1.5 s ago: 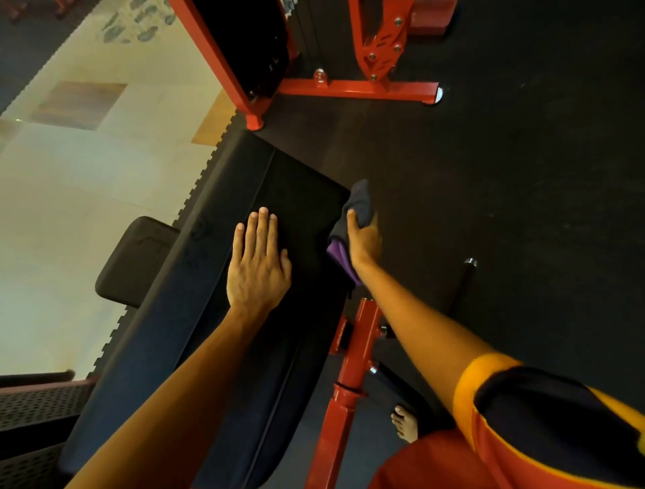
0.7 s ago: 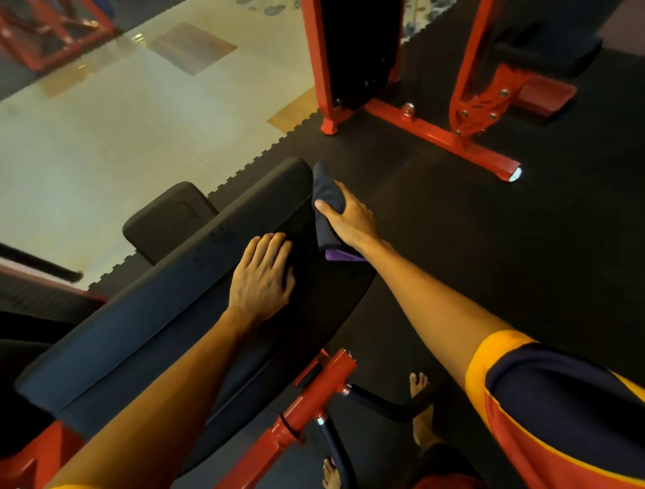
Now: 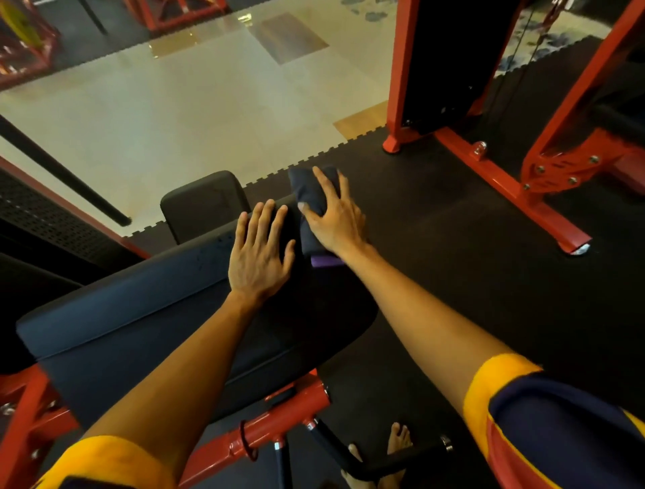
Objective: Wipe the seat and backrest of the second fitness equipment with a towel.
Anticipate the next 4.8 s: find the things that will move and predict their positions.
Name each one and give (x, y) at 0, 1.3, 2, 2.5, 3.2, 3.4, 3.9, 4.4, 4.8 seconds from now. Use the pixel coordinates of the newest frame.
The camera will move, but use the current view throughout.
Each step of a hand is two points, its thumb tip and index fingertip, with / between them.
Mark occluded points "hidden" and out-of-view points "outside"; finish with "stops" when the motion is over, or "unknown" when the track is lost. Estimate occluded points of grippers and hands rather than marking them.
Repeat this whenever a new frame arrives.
gray and purple towel: (316, 214) (244, 248) (314, 212) (321, 201) (291, 206) (281, 203) (269, 209) (291, 200) (299, 187)
left hand: (290, 241)/(277, 205) (182, 258)/(170, 247) (243, 234)/(225, 223) (255, 226)/(236, 221) (251, 225)/(224, 220) (251, 226)/(221, 221) (251, 227)/(215, 245) (267, 220)/(242, 239) (272, 214)/(248, 236)
right hand: (301, 204)/(317, 169) (204, 239)/(219, 218) (292, 204)/(282, 186) (301, 196)/(284, 196) (276, 208)/(238, 205) (267, 205)/(239, 210) (259, 208)/(232, 211) (285, 190)/(254, 203) (293, 184)/(262, 179)

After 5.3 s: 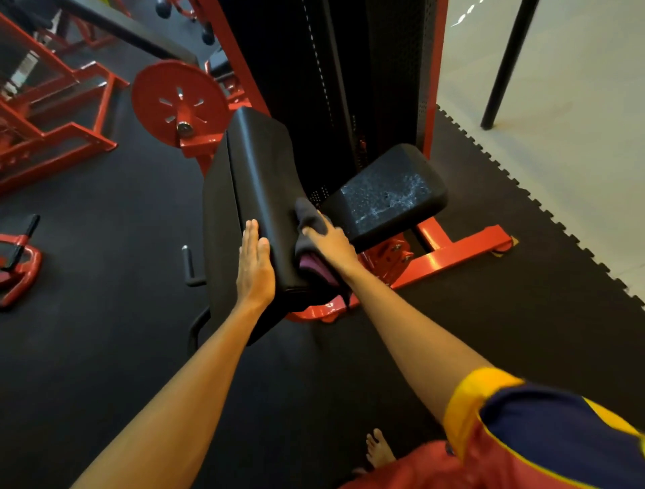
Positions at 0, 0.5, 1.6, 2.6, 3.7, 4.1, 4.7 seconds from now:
gray and purple towel: (314, 248) (314, 244) (275, 220) (268, 210) (290, 194) (288, 189) (269, 166)
left hand: (261, 240)/(252, 222) (266, 242)/(255, 225) (261, 259)/(249, 248) (258, 240)/(241, 229) (260, 193)/(240, 182) stops
right hand: (301, 226)/(317, 210) (305, 227)/(312, 205) (252, 213)/(250, 211) (245, 206)/(240, 204) (287, 172)/(301, 167) (280, 176)/(281, 157) (249, 165)/(238, 155)

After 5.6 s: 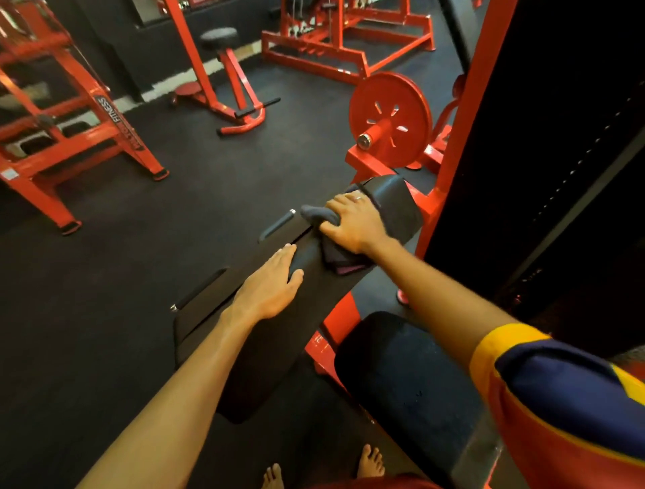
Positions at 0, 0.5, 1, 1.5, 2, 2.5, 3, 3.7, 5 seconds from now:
gray and purple towel: (343, 238) (367, 234) (371, 238) (375, 246) (383, 241) (389, 237) (388, 217) (384, 194) (355, 237)
left hand: (299, 268)/(292, 241) (316, 251)/(310, 226) (339, 235)/(340, 209) (350, 231)/(350, 199) (349, 226)/(350, 197) (358, 219)/(356, 193) (364, 212)/(367, 192) (364, 211)/(361, 188) (331, 249)/(317, 223)
right hand: (322, 223)/(332, 218) (356, 231)/(364, 201) (358, 234)/(374, 209) (356, 244)/(382, 218) (385, 232)/(413, 233) (376, 232)/(403, 214) (370, 218)/(389, 191) (377, 176)/(380, 177) (344, 242)/(340, 213)

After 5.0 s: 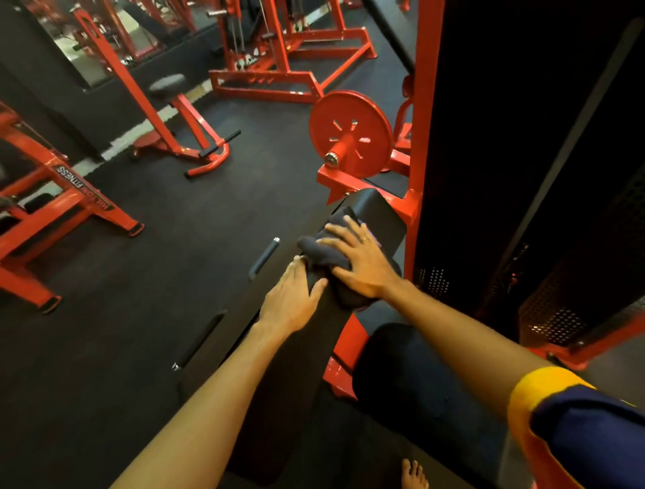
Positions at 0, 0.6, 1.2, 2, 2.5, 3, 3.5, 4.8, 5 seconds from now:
gray and purple towel: (343, 260) (286, 356) (402, 428) (443, 395) (422, 362) (408, 358) (423, 354) (415, 350) (398, 344)
left hand: (322, 278)/(302, 255) (263, 384)/(242, 343) (348, 430)/(337, 389) (396, 403)/(369, 388) (391, 382)/(363, 373) (385, 370)/(357, 370) (389, 371)/(368, 375) (387, 369)/(360, 369) (390, 374)/(362, 370)
right hand: (333, 268)/(323, 239) (270, 364)/(270, 324) (397, 440)/(406, 405) (423, 400)/(402, 368) (407, 366)/(395, 337) (394, 363)/(378, 337) (405, 359)/(393, 330) (400, 352)/(395, 322) (380, 338)/(379, 317)

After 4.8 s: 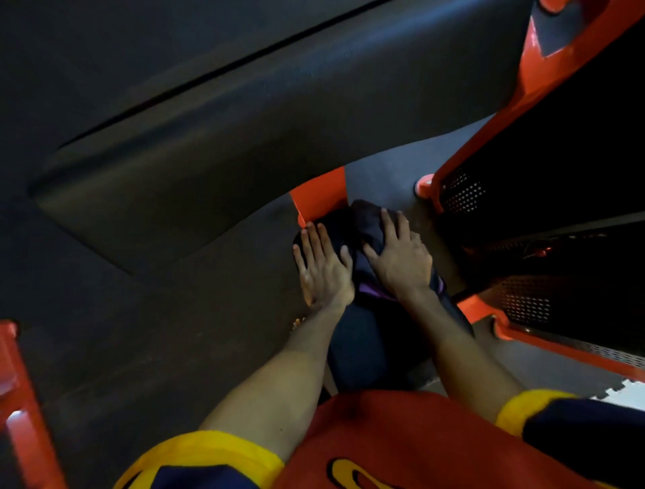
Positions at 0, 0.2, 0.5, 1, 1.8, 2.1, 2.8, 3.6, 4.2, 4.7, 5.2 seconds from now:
gray and purple towel: (381, 250) (370, 232) (384, 253) (379, 273) (388, 295) (404, 270) (416, 310) (456, 337) (448, 352) (450, 332) (424, 344)
left hand: (340, 247)/(316, 228) (339, 253)/(316, 229) (341, 250)/(315, 230) (342, 256)/(316, 229) (335, 265)/(318, 240) (344, 280)/(325, 255) (367, 306)/(347, 277) (377, 318)/(357, 286) stops
right hand: (364, 242)/(386, 211) (357, 214)/(375, 193) (371, 243)/(395, 213) (365, 271)/(363, 238) (365, 289)/(375, 252) (401, 257)/(421, 239) (413, 312)/(432, 280) (465, 344)/(482, 320) (458, 356)/(499, 353) (463, 335)/(496, 321) (433, 339)/(451, 303)

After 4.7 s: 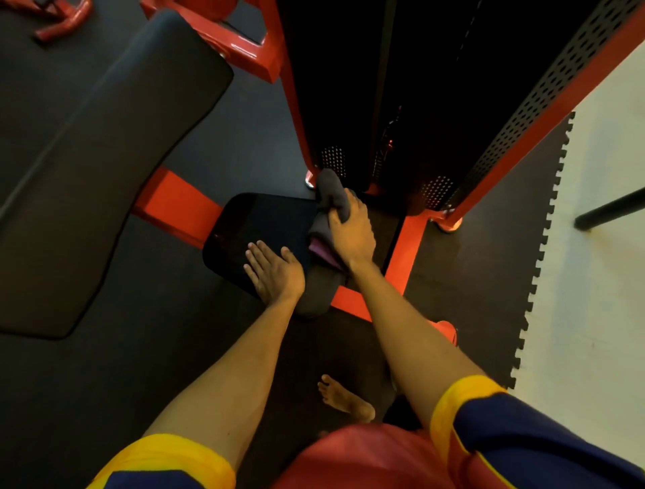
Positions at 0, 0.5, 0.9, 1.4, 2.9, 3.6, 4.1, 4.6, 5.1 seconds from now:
gray and purple towel: (329, 218) (319, 239) (313, 240) (301, 237) (254, 221) (244, 241) (234, 257) (231, 271) (239, 278)
left hand: (281, 249)/(255, 242) (278, 250)/(253, 242) (274, 252)/(247, 246) (273, 255)/(246, 249) (267, 261)/(244, 276) (269, 265)/(244, 282) stops
right hand: (332, 211)/(347, 188) (318, 230)/(312, 200) (310, 238)/(300, 207) (295, 239)/(278, 215) (249, 223)/(225, 218) (243, 250)/(214, 249) (232, 264)/(206, 270) (227, 276)/(210, 283) (233, 289)/(224, 287)

